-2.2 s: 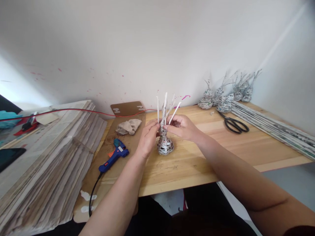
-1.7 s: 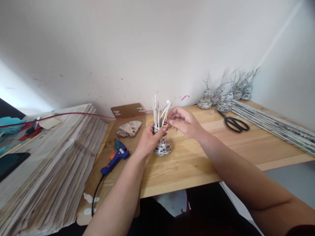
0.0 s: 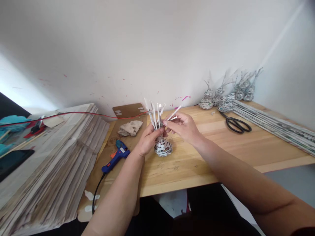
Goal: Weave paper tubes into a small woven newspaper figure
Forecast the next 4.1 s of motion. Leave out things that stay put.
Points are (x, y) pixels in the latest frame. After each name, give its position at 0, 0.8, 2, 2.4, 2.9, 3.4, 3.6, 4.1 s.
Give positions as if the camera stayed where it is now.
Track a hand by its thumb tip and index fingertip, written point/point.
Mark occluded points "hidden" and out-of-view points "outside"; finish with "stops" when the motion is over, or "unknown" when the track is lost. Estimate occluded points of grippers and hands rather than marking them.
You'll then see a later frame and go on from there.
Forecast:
left hand: (164, 129)/(164, 123) (160, 125)/(159, 120) (166, 127)/(163, 125) (167, 128)/(165, 124) (165, 126)/(166, 122) (167, 128)/(167, 121) (168, 129)/(168, 122) (170, 130)/(170, 121)
right hand: (161, 123)/(166, 122) (167, 117)/(163, 111) (166, 128)/(158, 128) (163, 128)/(158, 128) (161, 125)/(162, 125) (162, 123)/(161, 123) (164, 122)/(164, 124) (165, 124)/(164, 125)

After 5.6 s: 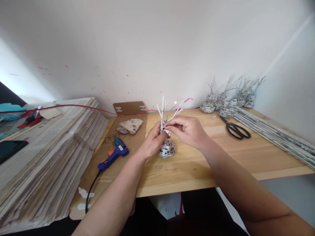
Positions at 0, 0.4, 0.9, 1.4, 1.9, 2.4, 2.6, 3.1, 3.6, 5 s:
left hand: (170, 130)/(169, 129) (172, 130)/(169, 130) (169, 131)/(171, 126) (161, 122)/(168, 125) (163, 123)/(168, 126) (167, 125)/(170, 127) (166, 125)/(171, 129) (165, 124)/(171, 121) (167, 125)/(168, 119) (175, 133)/(163, 126)
right hand: (167, 127)/(164, 128) (167, 127)/(165, 128) (170, 129)/(161, 127) (174, 121)/(172, 124) (170, 123)/(170, 126) (165, 125)/(166, 127) (167, 124)/(167, 127) (169, 120)/(171, 122) (166, 124)/(164, 125) (170, 129)/(170, 127)

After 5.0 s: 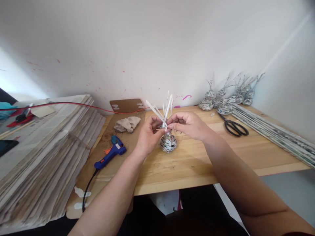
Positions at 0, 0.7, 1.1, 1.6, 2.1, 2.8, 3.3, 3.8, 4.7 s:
small woven newspaper figure: (168, 138) (169, 140) (169, 139) (169, 138) (168, 139) (167, 140) (168, 140) (174, 139) (174, 140)
left hand: (172, 130)/(161, 123) (172, 130)/(163, 122) (173, 130)/(162, 121) (171, 128)/(162, 124) (165, 126)/(163, 120) stops

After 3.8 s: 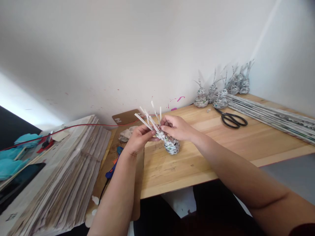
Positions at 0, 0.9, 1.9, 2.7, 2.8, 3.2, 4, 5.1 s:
small woven newspaper figure: (168, 142) (168, 143) (170, 140) (164, 137) (163, 137) (160, 136) stops
left hand: (157, 132)/(158, 128) (159, 130)/(158, 129) (156, 130)/(155, 128) (152, 126)/(149, 126) (152, 125)/(148, 125) (150, 125)/(148, 123) (155, 126)/(152, 120) (153, 125)/(152, 124)
right hand: (161, 128)/(162, 128) (161, 127)/(163, 128) (158, 125)/(161, 126) (156, 129)/(152, 125) (156, 129)/(153, 123) (156, 127)/(155, 122) (156, 128)/(159, 124) (157, 128)/(155, 126)

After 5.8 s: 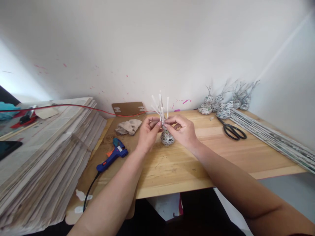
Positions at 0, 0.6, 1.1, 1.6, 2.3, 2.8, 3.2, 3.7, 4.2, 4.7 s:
small woven newspaper figure: (166, 134) (167, 135) (167, 137) (167, 135) (163, 139) (162, 139) (162, 138) (163, 143) stops
left hand: (164, 121)/(159, 121) (165, 123)/(162, 123) (162, 122)/(160, 124) (162, 122)/(160, 124) (164, 125)/(162, 128) (164, 124)/(161, 127) (163, 123)/(159, 126) (164, 124)/(159, 126) (166, 126)/(162, 129) (166, 124)/(161, 128)
right hand: (166, 125)/(165, 123) (166, 125)/(165, 124) (166, 126)/(164, 127) (166, 125)/(168, 123) (167, 127)/(169, 126) (169, 123)/(171, 124) (167, 124)/(169, 121) (166, 134)/(166, 127) (167, 136)/(166, 130) (165, 130)/(166, 130)

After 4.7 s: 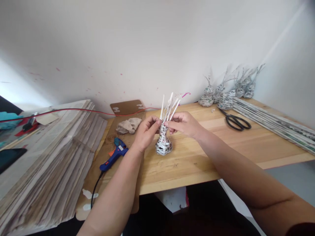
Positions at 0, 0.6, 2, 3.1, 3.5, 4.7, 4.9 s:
small woven newspaper figure: (163, 140) (166, 142) (162, 145) (160, 134) (157, 140) (162, 143) (161, 142)
left hand: (163, 121)/(160, 125) (167, 125)/(160, 126) (161, 120)/(172, 127) (165, 130)/(165, 131) (165, 124)/(160, 121) (168, 130)/(170, 123) (170, 130)/(170, 118)
right hand: (162, 126)/(165, 126) (164, 125)/(166, 123) (161, 122)/(167, 128) (150, 129)/(161, 135) (154, 119)/(163, 130) (161, 126)/(162, 126) (158, 123)/(160, 121)

